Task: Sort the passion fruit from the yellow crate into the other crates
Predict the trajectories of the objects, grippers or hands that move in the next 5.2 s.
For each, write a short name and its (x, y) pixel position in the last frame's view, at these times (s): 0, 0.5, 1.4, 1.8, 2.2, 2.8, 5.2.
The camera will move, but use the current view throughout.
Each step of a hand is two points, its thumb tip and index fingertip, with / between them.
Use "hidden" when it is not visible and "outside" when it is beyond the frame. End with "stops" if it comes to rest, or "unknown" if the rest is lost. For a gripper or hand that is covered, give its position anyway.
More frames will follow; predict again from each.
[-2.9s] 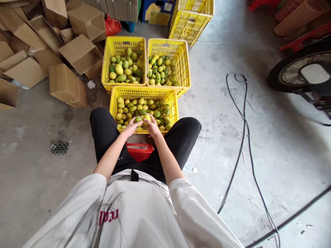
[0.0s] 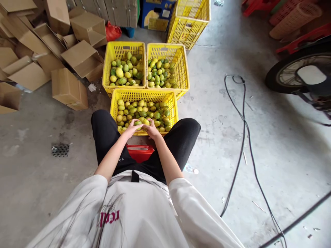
left hand: (143, 124)/(138, 121) (137, 118)/(138, 117) (140, 123)/(140, 118) (142, 123)/(140, 122) unknown
right hand: (142, 124)/(147, 120) (146, 117)/(145, 116) (146, 120)/(146, 118) (141, 122)/(146, 122) (142, 124)/(145, 122) (164, 86)/(169, 75) (183, 154)/(179, 151)

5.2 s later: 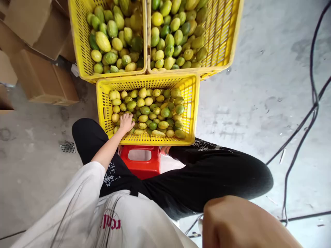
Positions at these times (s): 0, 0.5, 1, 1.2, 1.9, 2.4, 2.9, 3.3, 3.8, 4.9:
green passion fruit: hidden hidden hidden (138, 132) (138, 135) (137, 133) (130, 138) (128, 162) (117, 176) (106, 156)
green and pale yellow passion fruit: hidden hidden hidden hidden (179, 103) (173, 112) (165, 150) (156, 169) (147, 191) (164, 169)
left hand: (134, 121)/(132, 115) (149, 117)/(150, 108) (139, 131)/(140, 124) (139, 134)/(137, 130) (139, 135)/(136, 131) (139, 133)/(136, 129) (132, 138)/(132, 129) (128, 171)/(125, 145) (108, 179)/(123, 160) (100, 156)/(107, 142)
right hand: outside (199, 247)/outside (166, 135)/(164, 133) (165, 128)/(165, 125) (178, 114)/(179, 106) (169, 118)/(174, 110) (159, 159)/(165, 137) (155, 184)/(156, 151) (149, 211)/(145, 167) (164, 177)/(158, 150)

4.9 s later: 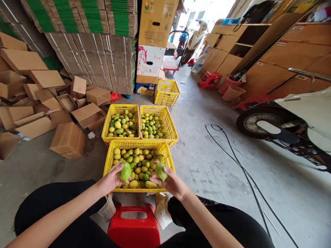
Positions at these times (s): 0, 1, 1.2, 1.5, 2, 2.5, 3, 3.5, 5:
green passion fruit: (125, 172) (122, 180) (124, 180) (125, 177) (123, 176) (124, 176) (128, 176) (125, 174) (123, 176)
green and pale yellow passion fruit: (161, 172) (157, 179) (156, 177) (153, 176) (154, 176) (152, 173) (151, 171) (152, 170) (149, 174)
left hand: (126, 165)/(124, 165) (126, 177)/(127, 175) (124, 174)/(129, 174) (124, 171)/(125, 171) (122, 170)/(126, 167) (127, 169)/(124, 169) (129, 169)/(127, 168) (124, 169)/(127, 166) (123, 169)/(127, 170)
right hand: (162, 169)/(156, 164) (153, 177)/(156, 172) (156, 173)/(155, 169) (156, 172)/(152, 171) (157, 174)/(152, 168) (149, 168)/(148, 166) (151, 165)/(148, 163) (155, 168)/(150, 162) (152, 172)/(147, 167)

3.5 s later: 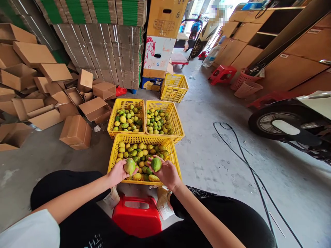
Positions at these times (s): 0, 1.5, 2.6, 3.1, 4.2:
green passion fruit: (130, 166) (128, 168) (129, 172) (125, 171) (123, 175)
green and pale yellow passion fruit: (156, 164) (154, 168) (152, 166) (152, 168) (149, 162)
left hand: (129, 162)/(131, 159) (127, 161)/(131, 163) (132, 163)/(134, 170) (130, 163)/(131, 166) (119, 174)/(123, 166)
right hand: (159, 161)/(154, 156) (157, 166)/(152, 161) (152, 162)/(152, 161) (154, 162)/(151, 163) (151, 160)/(150, 156)

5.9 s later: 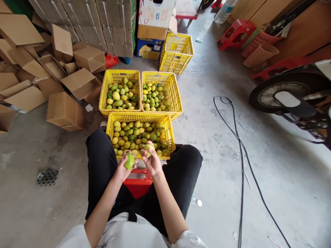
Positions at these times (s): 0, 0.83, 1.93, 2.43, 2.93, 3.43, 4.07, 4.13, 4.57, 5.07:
green passion fruit: (129, 161) (127, 158) (127, 154) (127, 157) (127, 158) (130, 155) (128, 160) (128, 159) (127, 157) (132, 159)
green and pale yellow passion fruit: (148, 149) (149, 152) (142, 149) (141, 152) (140, 151) (144, 149) (141, 151) stops
left hand: (129, 154)/(130, 152) (126, 153)/(127, 151) (123, 152)/(127, 145) (123, 152)/(128, 149) (126, 154)/(127, 146) (125, 154)/(128, 145) (127, 152)/(130, 153) (127, 151)/(130, 152) (123, 153)/(127, 150) (130, 153)/(131, 151)
right hand: (148, 149)/(149, 143) (149, 151)/(150, 146) (147, 149)/(143, 140) (140, 151)/(139, 145) (143, 149)/(141, 144) (148, 148)/(146, 144) (140, 150)/(141, 145) (139, 150)/(140, 145) (143, 147)/(143, 140) (142, 148)/(142, 144)

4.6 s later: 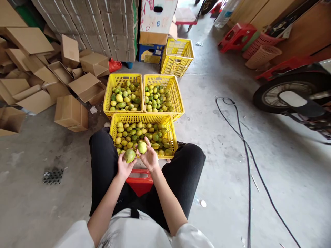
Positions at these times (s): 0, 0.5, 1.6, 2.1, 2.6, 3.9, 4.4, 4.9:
green and pale yellow passion fruit: (142, 147) (142, 148) (141, 158) (156, 100) hidden hidden hidden hidden
left hand: (126, 151)/(130, 148) (133, 152)/(133, 150) unknown
right hand: (146, 145)/(145, 139) (144, 146)/(144, 143) (138, 162)/(138, 159) (158, 113)/(157, 105) (139, 165)/(137, 161) (148, 157)/(147, 156) (153, 139)/(153, 137) (143, 132)/(144, 132)

